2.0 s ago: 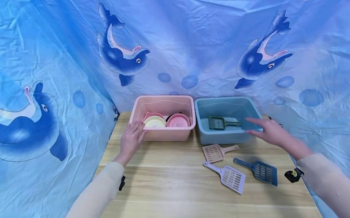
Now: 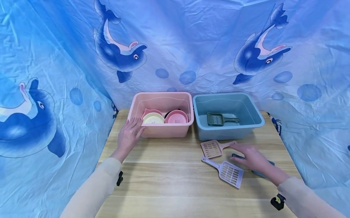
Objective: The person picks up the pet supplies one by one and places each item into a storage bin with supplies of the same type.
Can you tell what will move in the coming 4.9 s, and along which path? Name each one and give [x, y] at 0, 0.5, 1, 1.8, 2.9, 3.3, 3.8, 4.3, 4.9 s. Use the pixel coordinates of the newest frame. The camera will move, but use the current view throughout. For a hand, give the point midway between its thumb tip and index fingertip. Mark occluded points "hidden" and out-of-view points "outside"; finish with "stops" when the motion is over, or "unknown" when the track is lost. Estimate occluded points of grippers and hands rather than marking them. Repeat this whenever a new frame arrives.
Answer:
right hand: [228, 154] [215, 161] [211, 164] [210, 164] [231, 143] [232, 143] [232, 147] [231, 149] [230, 146]

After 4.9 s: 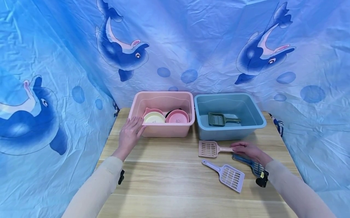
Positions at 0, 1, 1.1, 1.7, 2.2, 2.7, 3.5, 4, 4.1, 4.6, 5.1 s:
pink litter scoop: [213, 149] [224, 134] [227, 123] [217, 109] [214, 114] [212, 124] stops
right hand: [231, 147] [248, 129] [252, 120] [236, 102] [230, 105] [230, 104] [230, 124] [221, 143] [220, 144] [213, 152] [210, 155]

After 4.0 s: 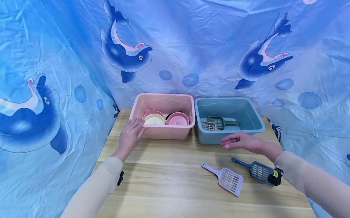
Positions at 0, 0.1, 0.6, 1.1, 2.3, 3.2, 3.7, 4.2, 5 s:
lavender litter scoop: [225, 177] [225, 177] [225, 177] [225, 177] [224, 177] [225, 178] [227, 175] [232, 164] [235, 126]
right hand: [222, 146] [220, 148] [213, 155] [210, 158] [206, 168] [206, 168] [208, 162] [214, 148] [221, 109]

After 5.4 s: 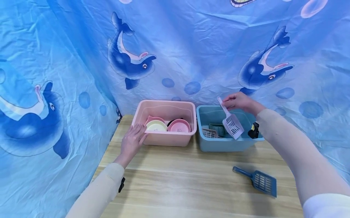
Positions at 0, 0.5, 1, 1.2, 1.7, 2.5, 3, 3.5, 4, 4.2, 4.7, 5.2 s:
lavender litter scoop: [231, 121] [228, 118] [226, 131] stops
left hand: [143, 131] [143, 131] [144, 131] [144, 131] [143, 131] [159, 129] [189, 132] [207, 137] [213, 140] stops
right hand: [220, 104] [222, 101] [221, 113] [223, 115] [228, 121] [244, 135] [250, 146] [249, 156] [246, 158] [245, 158] [242, 160] [241, 160]

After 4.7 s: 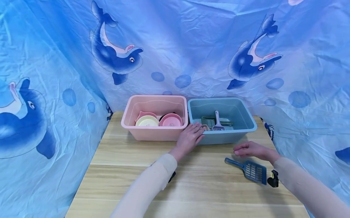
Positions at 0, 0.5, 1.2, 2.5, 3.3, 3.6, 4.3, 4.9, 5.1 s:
dark blue litter scoop: [249, 168] [249, 168] [249, 168] [249, 168] [250, 173] [250, 173] [248, 172] [248, 166] [246, 155]
right hand: [233, 152] [232, 153] [234, 155] [232, 160] [228, 162] [228, 162] [228, 158] [229, 148] [229, 136]

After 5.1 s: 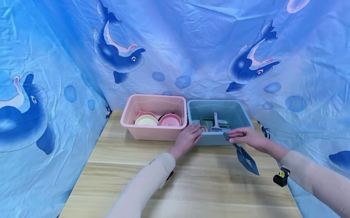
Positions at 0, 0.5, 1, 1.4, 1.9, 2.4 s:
dark blue litter scoop: [243, 156] [232, 125] [218, 108] [213, 117] [204, 126] [204, 126]
right hand: [227, 137] [221, 106] [211, 90] [206, 99] [205, 105] [209, 108]

